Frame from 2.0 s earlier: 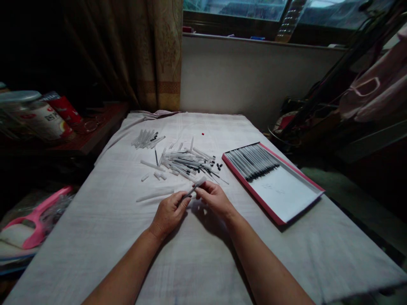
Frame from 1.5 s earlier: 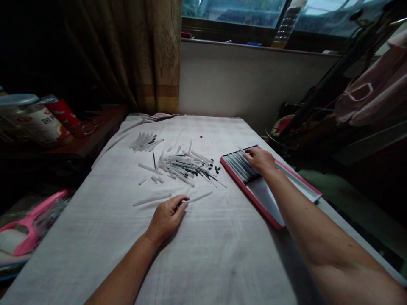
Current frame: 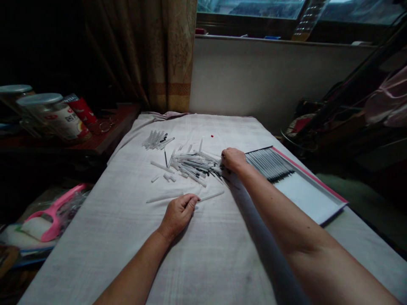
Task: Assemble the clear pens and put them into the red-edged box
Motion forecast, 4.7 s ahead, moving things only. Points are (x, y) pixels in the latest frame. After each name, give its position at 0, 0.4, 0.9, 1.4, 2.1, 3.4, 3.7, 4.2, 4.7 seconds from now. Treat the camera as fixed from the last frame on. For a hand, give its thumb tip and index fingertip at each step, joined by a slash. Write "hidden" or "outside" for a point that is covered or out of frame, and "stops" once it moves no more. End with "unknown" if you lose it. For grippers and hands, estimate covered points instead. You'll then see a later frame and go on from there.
clear pen barrel: (212, 158) (197, 188) (186, 191) (186, 190) (193, 192) (187, 190) (187, 191) (198, 196) (200, 196)
black ink refill: hidden hidden hidden (209, 170) (226, 182) hidden hidden hidden hidden
left hand: (196, 199)/(199, 203) (195, 199)/(194, 186) (185, 195)/(187, 188) (185, 195)/(187, 187) (189, 197)/(192, 191) (186, 194)/(188, 189) (187, 195)/(189, 189) (196, 203)/(199, 195) (197, 203)/(201, 195)
right hand: (224, 156)/(223, 156) (210, 184)/(205, 185) (207, 173)/(206, 171) (216, 172)/(215, 172) (251, 172)/(250, 173) (208, 173)/(209, 172) (211, 172)/(209, 170) (221, 188)/(219, 189) (216, 191)/(215, 188)

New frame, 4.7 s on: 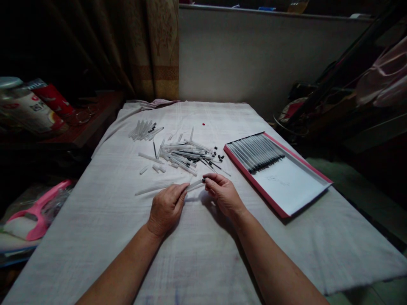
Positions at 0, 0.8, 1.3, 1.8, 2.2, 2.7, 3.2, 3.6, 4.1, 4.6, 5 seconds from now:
clear pen barrel: (189, 186) (188, 187) (190, 190) (190, 190) (190, 189) (190, 189) (187, 189) (184, 176) (153, 181) (159, 176) (174, 188)
clear pen cap: hidden hidden hidden hidden hidden hidden hidden hidden hidden (176, 165) (202, 177)
left hand: (186, 193)/(190, 185) (185, 193)/(190, 186) (187, 196)/(191, 189) (187, 195)/(191, 188) (187, 195)/(190, 188) (187, 195)/(191, 188) (183, 193)/(189, 186) (177, 183)/(175, 181) (146, 172)/(153, 175) (162, 177)/(166, 173) (178, 190)/(182, 182)
right hand: (204, 180)/(203, 177) (204, 182)/(201, 179) (205, 181)/(207, 193) (204, 185)/(201, 184) (204, 187)/(201, 182) (204, 186)/(203, 188) (202, 186)/(202, 188) (205, 177)/(206, 178) (182, 172)/(180, 176) (177, 166)/(176, 163) (203, 178)/(202, 175)

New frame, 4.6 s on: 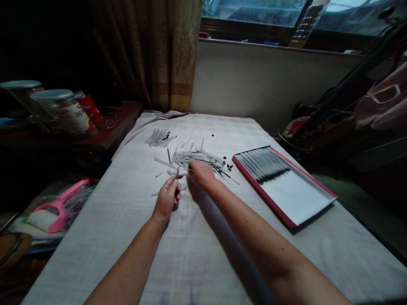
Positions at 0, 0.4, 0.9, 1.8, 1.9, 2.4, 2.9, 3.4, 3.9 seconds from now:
clear pen barrel: (177, 178) (189, 190) (197, 195) (200, 194) (204, 191) (222, 176) (256, 164) (252, 167) hidden
clear pen cap: (189, 170) (216, 182) (210, 188) (210, 192) hidden hidden hidden hidden hidden
left hand: (181, 179)/(182, 176) (193, 192)/(196, 186) (196, 197)/(200, 191) (199, 198)/(203, 194) (198, 197)/(200, 192) (198, 197)/(200, 192) (196, 194)/(194, 203) stops
right hand: (191, 171)/(189, 168) (217, 183)/(216, 180) (211, 190)/(210, 187) (210, 192)/(207, 189) (216, 187)/(214, 185) (222, 173)/(217, 173) (248, 162)/(249, 159) (248, 163)/(249, 161) (219, 164)/(218, 163)

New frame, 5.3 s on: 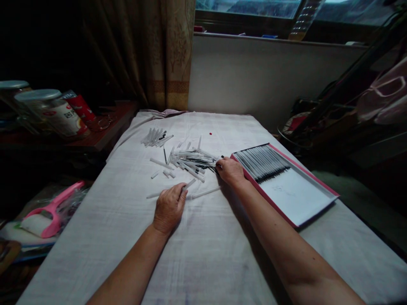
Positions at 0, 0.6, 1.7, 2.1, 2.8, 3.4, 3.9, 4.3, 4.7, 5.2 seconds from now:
clear pen barrel: (186, 187) (182, 186) (189, 188) (187, 187) (186, 186) (191, 190) (196, 192) stops
black ink refill: (209, 162) (215, 175) (204, 182) hidden hidden hidden hidden hidden hidden hidden
small black end plug: hidden hidden hidden hidden (223, 166) (212, 187) (210, 190) (208, 192) stops
left hand: (186, 190)/(186, 185) (183, 188)/(185, 183) (189, 192)/(192, 187) (187, 191)/(189, 185) (186, 191)/(189, 185) (190, 194)/(193, 188) (194, 197)/(197, 190) stops
right hand: (216, 166)/(217, 166) (232, 169)/(229, 170) (210, 181)/(205, 179) (204, 181)/(201, 167) (223, 169)/(221, 168) (213, 188)/(210, 185) (210, 192)/(209, 189) (209, 194)/(206, 193) stops

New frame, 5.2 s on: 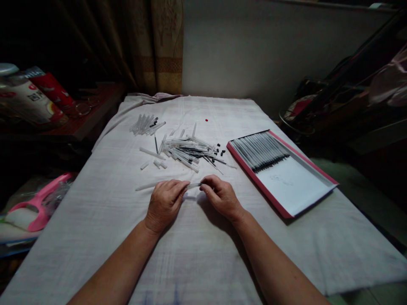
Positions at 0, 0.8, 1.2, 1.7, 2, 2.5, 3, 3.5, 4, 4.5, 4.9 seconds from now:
clear pen barrel: (189, 186) (189, 186) (190, 186) (189, 185) (179, 180) (138, 173) (154, 166) (184, 188) (186, 194) (189, 184) (201, 175)
clear pen cap: hidden hidden hidden hidden hidden hidden (173, 166) (201, 181) (193, 190) hidden hidden
left hand: (185, 190)/(190, 183) (186, 191)/(190, 184) (186, 190)/(192, 184) (184, 188)/(188, 181) (174, 177)/(177, 178) (137, 166)/(144, 171) (154, 171)/(162, 172) (184, 193)/(188, 183) (187, 197)/(192, 192) (189, 191)/(195, 185) (186, 189)/(190, 184)
right hand: (203, 186)/(200, 187) (202, 188)/(199, 186) (202, 182)/(204, 196) (205, 179)/(206, 193) (204, 180)/(201, 191) (172, 169)/(173, 169) (176, 167)/(174, 165) (202, 182)/(199, 179) (196, 189)/(194, 188) (196, 184)/(195, 179) (208, 171)/(208, 170)

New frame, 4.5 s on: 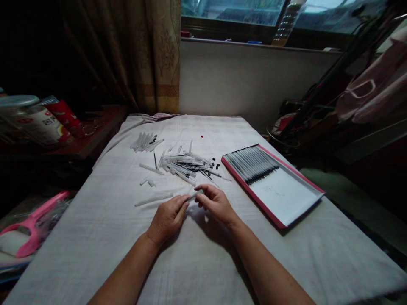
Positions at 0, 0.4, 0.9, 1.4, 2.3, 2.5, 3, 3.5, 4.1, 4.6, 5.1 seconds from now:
clear pen barrel: (188, 198) (198, 189) (266, 148) (267, 152) hidden hidden hidden hidden hidden hidden hidden
clear pen barrel: hidden hidden hidden hidden hidden hidden (191, 179) (187, 188) (173, 195) stops
black ink refill: hidden hidden hidden hidden hidden hidden hidden hidden hidden (201, 170) (200, 183)
left hand: (187, 205)/(193, 199) (184, 203)/(188, 198) (181, 198)/(183, 194) (182, 197)/(184, 196) (177, 192)/(179, 204) (176, 192)/(179, 202) (178, 193)/(181, 203) (181, 200)/(184, 193) (174, 196)/(177, 191) stops
right hand: (194, 198)/(193, 192) (205, 185)/(205, 184) (264, 149)/(264, 147) (266, 152)/(267, 152) (203, 169)/(203, 168) (201, 172)/(201, 169) (197, 176)/(197, 175) (200, 179)/(198, 178) (195, 177)/(195, 176) (211, 170)/(211, 171) (222, 169)/(225, 171)

